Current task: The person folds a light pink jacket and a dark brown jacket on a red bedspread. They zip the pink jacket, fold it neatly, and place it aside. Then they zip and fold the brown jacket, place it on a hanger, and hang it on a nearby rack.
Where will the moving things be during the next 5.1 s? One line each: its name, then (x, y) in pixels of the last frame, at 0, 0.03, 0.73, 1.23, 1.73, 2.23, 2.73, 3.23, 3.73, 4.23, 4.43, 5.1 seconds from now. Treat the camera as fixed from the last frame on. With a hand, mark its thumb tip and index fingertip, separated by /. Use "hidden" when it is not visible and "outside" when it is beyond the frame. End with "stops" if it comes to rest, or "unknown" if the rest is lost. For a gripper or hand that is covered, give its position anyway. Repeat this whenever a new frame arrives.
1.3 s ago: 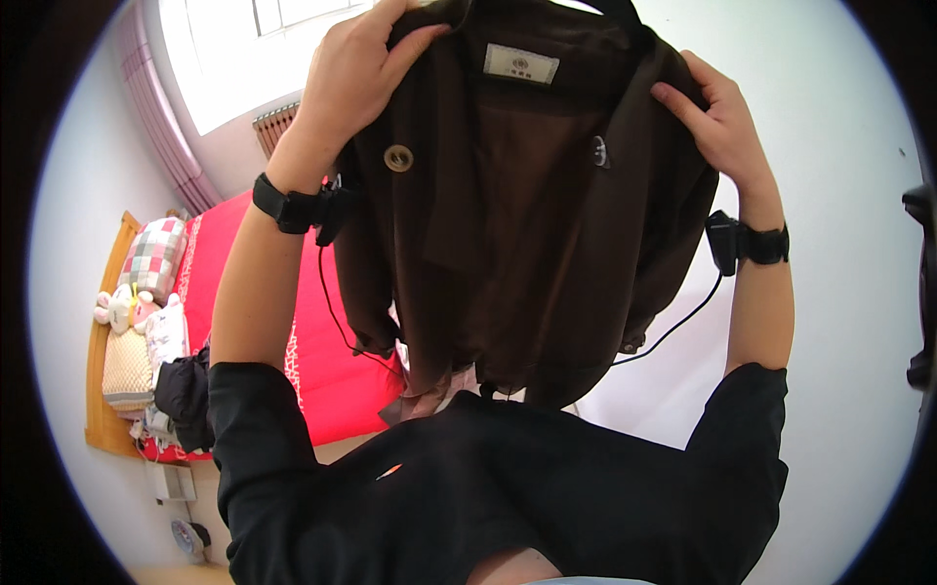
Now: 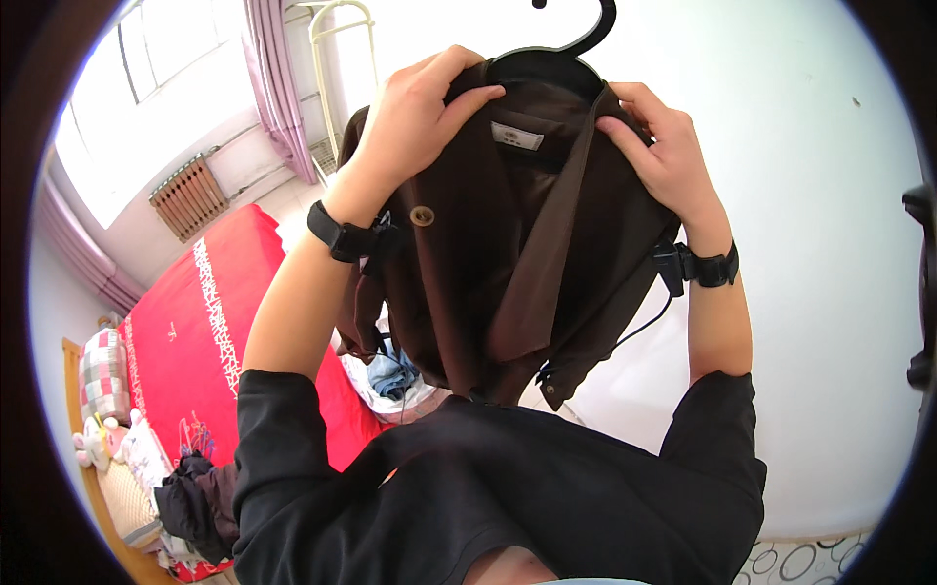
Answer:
dark brown jacket on a black hanger: (509, 227) (516, 227) (520, 207) (487, 197) (464, 151) (403, 127) (331, 124) (277, 100) (275, 69) (292, 49) (299, 47) (311, 41)
left hand: (500, 93)/(480, 71) (501, 92)/(484, 69) (492, 197)/(456, 159) (489, 268)/(473, 222) (458, 223)/(453, 203) (339, 179)/(334, 177) (292, 135)/(297, 132) (267, 100)/(264, 107) (280, 77)/(282, 70) (292, 73)/(301, 71) (291, 75)/(300, 74) (319, 41)/(331, 33)
right hand: (600, 128)/(606, 98) (599, 130)/(605, 96) (584, 118)/(594, 117) (540, 103)/(562, 107) (501, 70)/(523, 74) (421, 58)/(441, 53) (343, 81)/(355, 77) (282, 69)/(279, 70) (268, 43)/(272, 41) (286, 14)/(292, 13) (298, 10)/(306, 9) (312, 19)/(321, 17)

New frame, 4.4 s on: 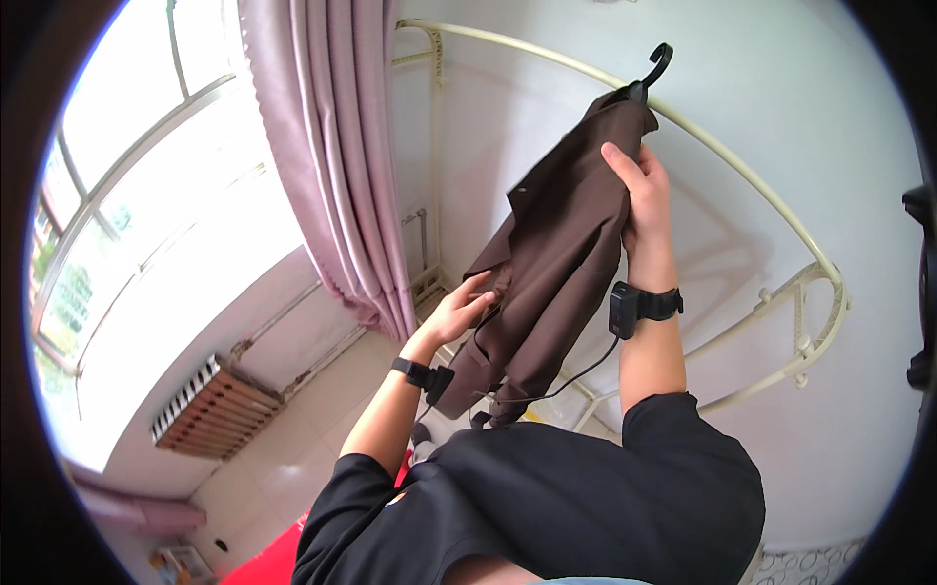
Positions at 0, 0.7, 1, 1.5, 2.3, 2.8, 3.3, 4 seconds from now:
dark brown jacket on a black hanger: (553, 249) (559, 222) (562, 208) (557, 204) (563, 205) (563, 212) (513, 154) (452, 170)
left hand: (492, 296)/(488, 274) (548, 204)/(548, 172) (559, 195)/(566, 154) (581, 139)/(604, 111) (600, 125)/(610, 119) (616, 145)/(629, 140) (491, 116)/(507, 112) (404, 240)/(410, 210)
right hand: (608, 148)/(606, 142) (589, 165)/(597, 160) (582, 182)/(595, 182) (614, 227)/(625, 228) (677, 220)/(687, 223) (610, 212)/(621, 213) (518, 165)/(538, 165) (459, 201)/(469, 190)

